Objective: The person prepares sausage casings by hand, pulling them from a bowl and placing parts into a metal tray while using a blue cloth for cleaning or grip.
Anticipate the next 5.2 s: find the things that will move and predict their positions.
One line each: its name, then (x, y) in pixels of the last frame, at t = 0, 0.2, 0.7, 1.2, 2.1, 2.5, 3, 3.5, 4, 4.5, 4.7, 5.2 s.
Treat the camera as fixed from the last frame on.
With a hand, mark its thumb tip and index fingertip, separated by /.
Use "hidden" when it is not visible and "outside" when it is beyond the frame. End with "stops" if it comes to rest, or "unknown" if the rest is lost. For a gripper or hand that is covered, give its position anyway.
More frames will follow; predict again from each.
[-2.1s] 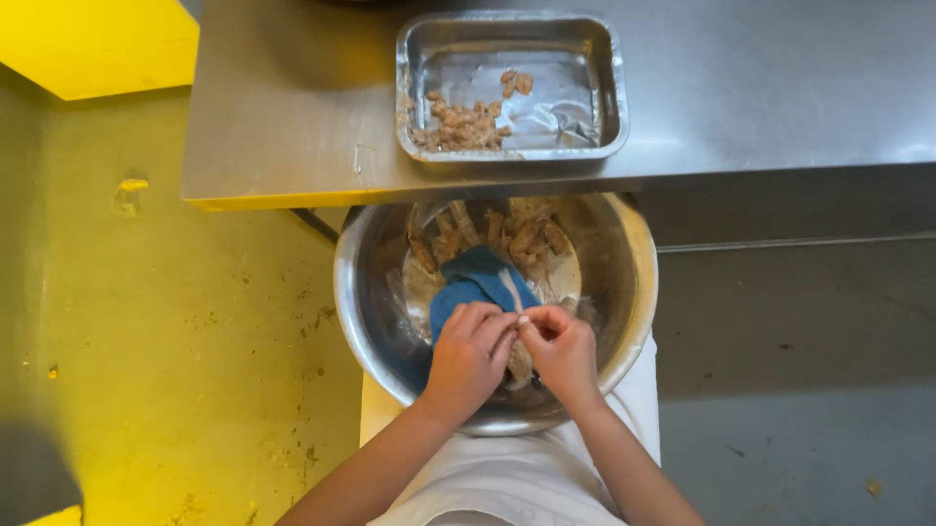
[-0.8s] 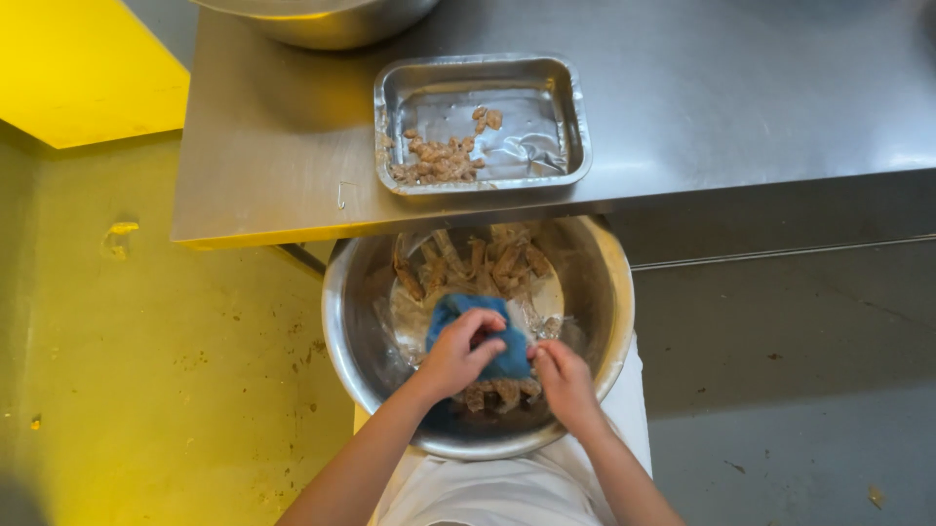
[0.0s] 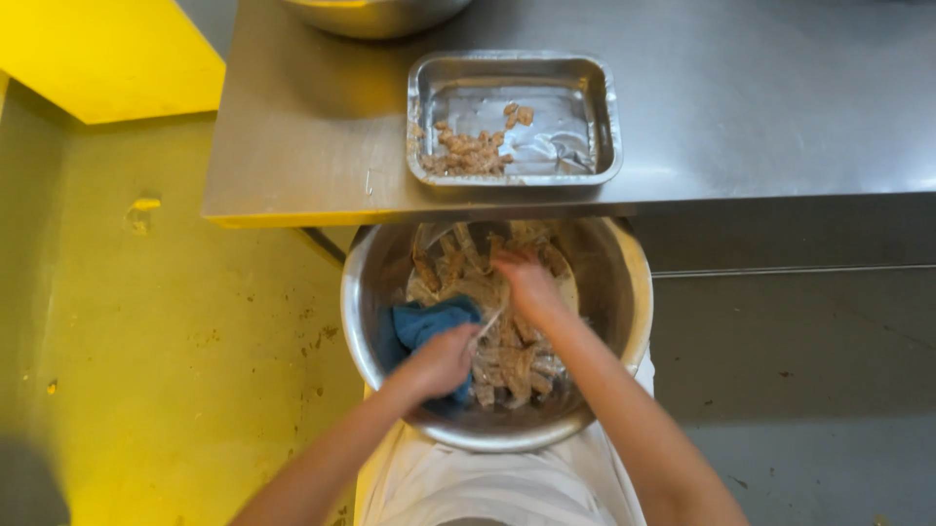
sausage in clear casing: (483, 330) (415, 99) hidden hidden hidden hidden hidden hidden hidden hidden hidden hidden
sausage in clear casing: hidden hidden (514, 327) (506, 364) (605, 332) (627, 332) (486, 298) (505, 327) (529, 305) (529, 308) (513, 315) (519, 364)
left hand: (472, 354)/(481, 331) (387, 180)/(367, 116) (512, 292)/(519, 301) (483, 259)/(488, 267) (526, 263)/(523, 269) (388, 208)/(417, 147) (488, 313)/(501, 333) (502, 310)/(508, 326) (378, 216)/(381, 196) (500, 303)/(511, 299) (391, 183)/(393, 178) (515, 346)/(519, 343)
right hand: (511, 277)/(490, 263) (530, 280)/(531, 268) (503, 346)/(504, 309) (515, 334)/(504, 339) (603, 337)/(588, 350) (614, 328)/(601, 327) (518, 287)/(514, 288) (501, 330)/(504, 328) (559, 308)/(556, 313) (535, 309)/(533, 315) (541, 316)/(540, 314) (524, 341)/(518, 336)

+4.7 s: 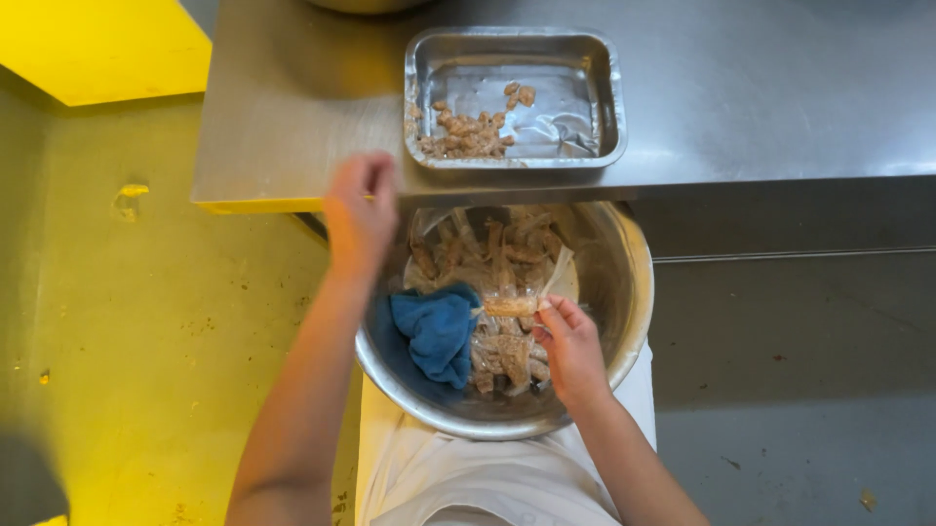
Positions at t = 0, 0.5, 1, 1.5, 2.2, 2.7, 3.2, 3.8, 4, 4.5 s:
blue cloth: (437, 333) (437, 333) (437, 333) (437, 333) (453, 328) (432, 315) stops
sausage in clear casing: (512, 305) (518, 354) (503, 371) (506, 379) (477, 359) (420, 225) hidden hidden hidden hidden
sausage in clear casing: hidden hidden hidden hidden hidden hidden (512, 249) (503, 351) (509, 348) (513, 326)
left hand: (387, 170)/(390, 165) (514, 337)/(518, 333) (496, 367)/(499, 359) (492, 333)/(491, 329) (442, 319)/(442, 321) (436, 239)/(421, 224) (515, 270)/(511, 266) (471, 238)/(484, 257) (451, 231)/(460, 232) (512, 326)/(504, 320)
right hand: (541, 306)/(539, 304) (523, 332)/(517, 326) (504, 366)/(515, 355) (502, 355)/(493, 355) (469, 355)/(463, 363) (502, 268)/(493, 263) (509, 256)/(514, 255) (505, 310)/(494, 324) (507, 316)/(496, 331) (512, 326)/(512, 333)

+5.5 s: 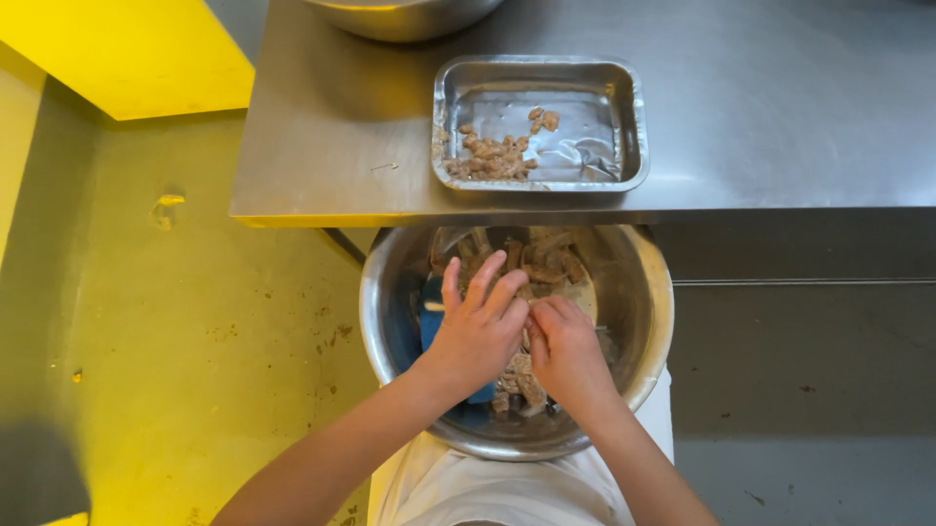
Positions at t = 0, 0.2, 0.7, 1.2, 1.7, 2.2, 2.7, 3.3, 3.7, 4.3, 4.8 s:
blue cloth: (436, 324) (436, 324) (436, 324) (436, 324) (436, 324) (436, 324) (453, 333) (483, 342) (451, 352) stops
sausage in clear casing: (526, 310) (541, 321) (546, 331) (518, 359) (523, 378) (513, 383) (531, 384) (497, 372) (461, 282) hidden hidden
sausage in clear casing: hidden hidden hidden hidden hidden hidden hidden hidden hidden (517, 326) (500, 340)
left hand: (522, 318)/(519, 309) (518, 319)/(520, 300) (532, 338)/(528, 292) (517, 339)/(519, 345) (519, 377)/(520, 375) (508, 375)/(511, 370) (479, 355)/(479, 341) (459, 325)/(459, 332) (457, 293)/(461, 273) (528, 295)/(531, 293) (503, 279)/(517, 286)
right hand: (528, 322)/(525, 323) (555, 323)/(550, 332) (551, 336)/(549, 340) (519, 358)/(518, 352) (525, 373)/(521, 363) (516, 386)/(512, 379) (529, 356)/(519, 360) (493, 367)/(482, 373) (516, 272)/(523, 263) (538, 297)/(529, 293) (508, 318)/(498, 309)

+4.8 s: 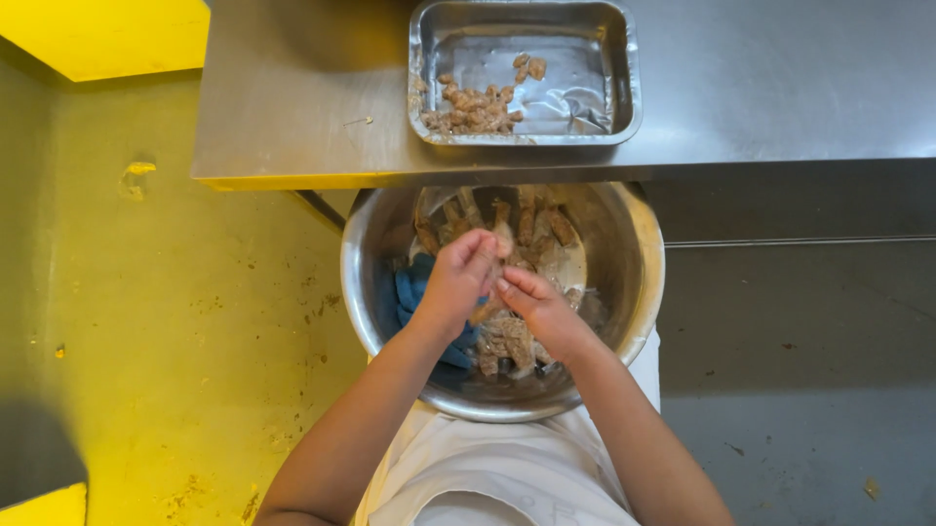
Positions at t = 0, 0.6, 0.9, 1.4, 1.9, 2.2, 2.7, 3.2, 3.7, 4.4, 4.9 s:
sausage in clear casing: (488, 304) (516, 343) (523, 343) (614, 307) (581, 290) (498, 281) (483, 305) (516, 328) (519, 323) (511, 336) (502, 342)
left hand: (491, 240)/(506, 248) (421, 231)/(425, 213) (507, 317)/(521, 286) (535, 256)/(533, 251) (425, 229)/(439, 179) (508, 289)/(523, 309) (504, 273)/(503, 291) (385, 164)/(420, 115) (432, 227)/(430, 212) (512, 338)/(517, 332) (506, 358)/(508, 349)
right hand: (497, 281)/(487, 272) (509, 316)/(500, 327) (508, 309)/(493, 318) (603, 313)/(592, 332) (562, 298)/(559, 299) (518, 268)/(513, 264) (498, 303)/(499, 299) (539, 320)/(534, 319) (532, 317)/(527, 320) (525, 338)/(518, 337) (511, 355)/(517, 344)

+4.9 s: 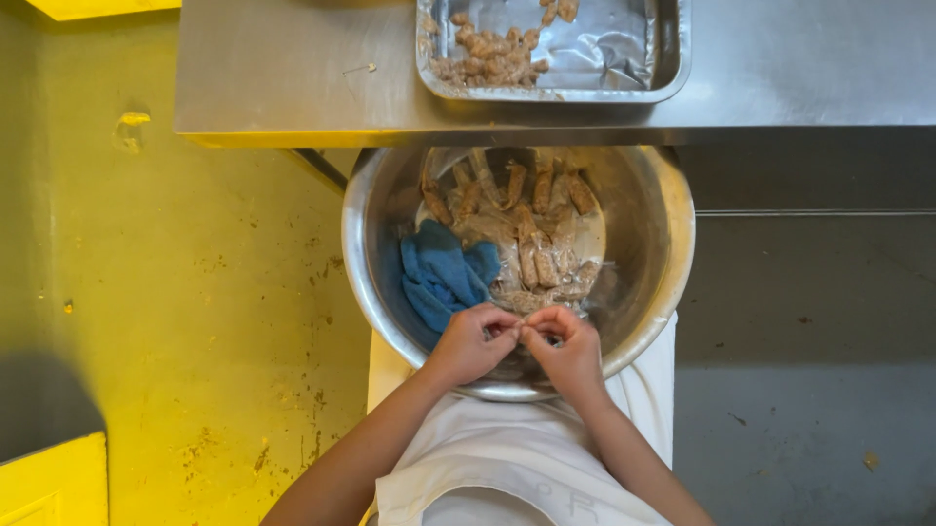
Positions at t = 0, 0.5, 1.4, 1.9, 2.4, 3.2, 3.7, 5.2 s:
blue cloth: (445, 275) (445, 275) (491, 309) (479, 272) stops
sausage in clear casing: (521, 333) (533, 344) (571, 352) outside hidden hidden hidden hidden
sausage in clear casing: hidden hidden hidden hidden (583, 194) (543, 314) (549, 319) (535, 304)
left hand: (517, 334)/(519, 325) (500, 270)/(500, 253) (460, 269)/(453, 224) (437, 101)/outside (556, 230)/(560, 205) (555, 312)/(567, 274) (541, 323)/(560, 283) (531, 280)/(539, 295)
right hand: (522, 331)/(529, 319) (527, 312)/(518, 310) (510, 303)/(497, 306) (546, 177)/(563, 174) (593, 228)/(581, 233) (537, 281)/(530, 301) (543, 303)/(545, 326) (535, 293)/(536, 299)

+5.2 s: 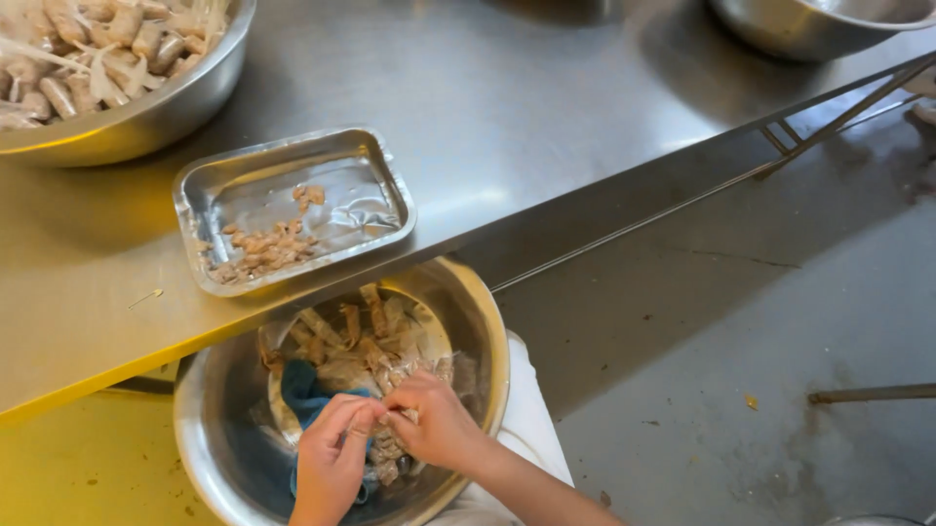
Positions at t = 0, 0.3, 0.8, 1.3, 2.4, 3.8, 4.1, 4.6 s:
sausage in clear casing: (383, 424) (390, 416) (388, 447) (402, 459) (358, 409) hidden hidden hidden
sausage in clear casing: hidden hidden hidden hidden hidden (390, 431) (402, 435) (447, 373)
left hand: (367, 406)/(385, 414) (388, 413)/(383, 398) (385, 439)/(386, 439) (367, 421)/(366, 419) (365, 429)/(375, 401) (302, 326)/(329, 331) (383, 407)/(386, 366) (390, 348)/(392, 345)
right hand: (380, 415)/(383, 419) (391, 401)/(386, 404) (387, 439)/(393, 424) (392, 433)/(382, 441) (417, 324)/(427, 322) (380, 401)/(375, 412) (381, 386)/(370, 403) (451, 380)/(442, 396)

